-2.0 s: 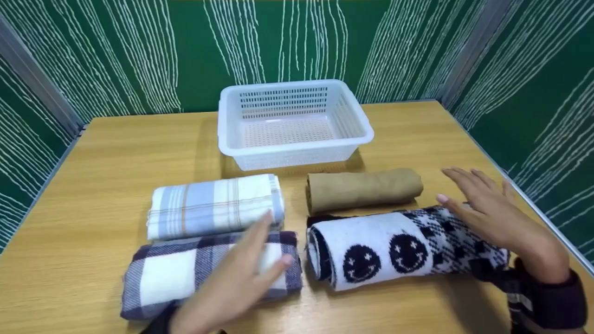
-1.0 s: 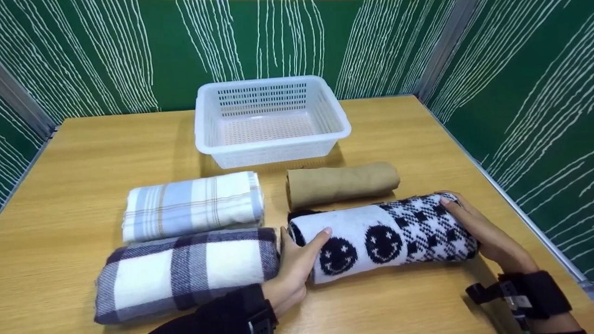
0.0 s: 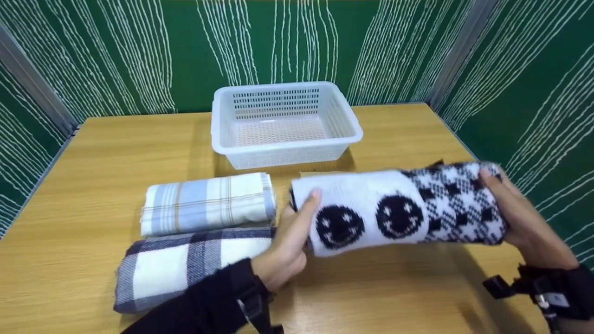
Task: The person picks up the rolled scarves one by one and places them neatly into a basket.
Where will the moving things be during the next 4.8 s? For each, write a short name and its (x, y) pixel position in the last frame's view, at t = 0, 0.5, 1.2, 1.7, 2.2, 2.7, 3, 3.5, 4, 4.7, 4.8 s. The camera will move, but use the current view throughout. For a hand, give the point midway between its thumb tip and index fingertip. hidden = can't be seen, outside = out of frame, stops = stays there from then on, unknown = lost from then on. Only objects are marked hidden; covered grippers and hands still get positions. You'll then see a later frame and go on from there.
black and white smiley houndstooth scarf: (398, 208) (337, 142) (293, 80) (283, 79) (280, 88) (281, 98) (283, 103) (286, 105) (286, 116) stops
left hand: (318, 189) (261, 123) (222, 69) (228, 70) (223, 78) (233, 91) (235, 94) (238, 95) (238, 100) (243, 109) (240, 104)
right hand: (491, 166) (440, 96) (377, 46) (362, 56) (352, 70) (345, 86) (348, 87) (349, 86) (340, 92) (341, 114) (341, 115)

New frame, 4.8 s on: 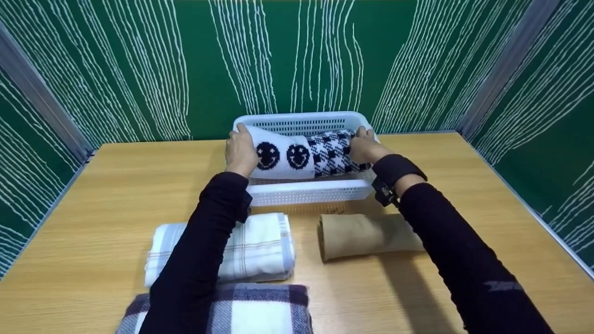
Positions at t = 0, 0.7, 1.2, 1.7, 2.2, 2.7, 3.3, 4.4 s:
black and white smiley houndstooth scarf: (306, 155) (302, 169) stops
purple and white checked scarf: (222, 312) (222, 312) (222, 312) (220, 313) (223, 313) (234, 310) (282, 265) (322, 123)
left hand: (258, 138) (189, 171) (136, 280) (155, 294) (161, 298) (166, 295) (209, 255) (258, 109)
right hand: (368, 152) (362, 170) (344, 276) (319, 302) (310, 300) (325, 295) (375, 254) (405, 103)

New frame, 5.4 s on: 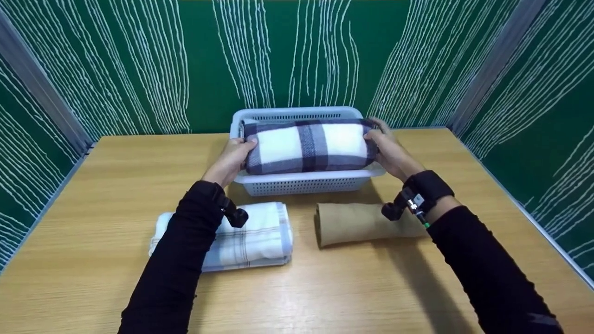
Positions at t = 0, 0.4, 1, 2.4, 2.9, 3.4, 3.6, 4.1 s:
purple and white checked scarf: (310, 147) (310, 150) (309, 153) (307, 157) stops
left hand: (268, 140) (268, 145) (264, 146) (267, 156) (215, 170) (153, 226) (171, 231) (184, 234)
right hand: (379, 126) (373, 131) (368, 136) (367, 149) (357, 160) (313, 216) (308, 223) (295, 228)

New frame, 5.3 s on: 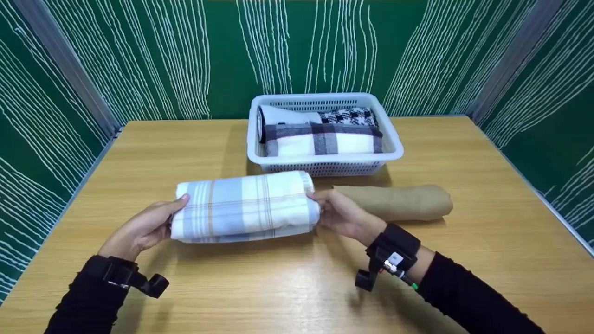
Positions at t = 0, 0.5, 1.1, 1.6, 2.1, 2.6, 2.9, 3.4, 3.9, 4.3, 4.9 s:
light blue and white plaid scarf: (245, 207) (267, 174) (312, 115) (333, 93) (329, 87) (319, 96) (319, 102) stops
left hand: (206, 200) (217, 168) (259, 105) (281, 85) (285, 86) (281, 94) (283, 103) (284, 108) (279, 108) (267, 113) (332, 205)
right hand: (318, 195) (349, 158) (392, 106) (409, 79) (399, 76) (385, 86) (382, 94) (379, 99) (391, 101) (444, 126) (469, 194)

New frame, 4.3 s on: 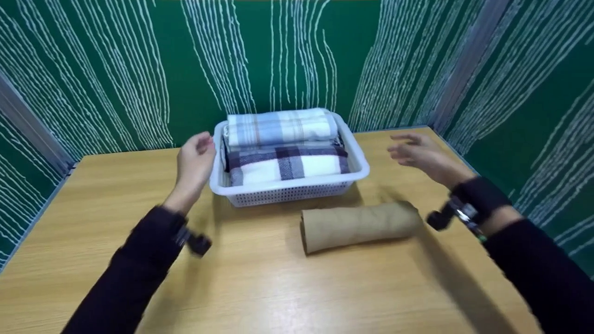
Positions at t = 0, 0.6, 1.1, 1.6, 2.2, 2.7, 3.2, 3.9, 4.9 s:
tan rolled scarf: (360, 226) (360, 226) (360, 225) (356, 228) (332, 234) (307, 217) (289, 181) (292, 132) hidden
left hand: (227, 142) (302, 231) (323, 221) (324, 225) (294, 232) (264, 214) (241, 177) (246, 124) unknown
right hand: (404, 143) (435, 207) (421, 206) (410, 211) (389, 214) (369, 195) (357, 158) (357, 111) unknown

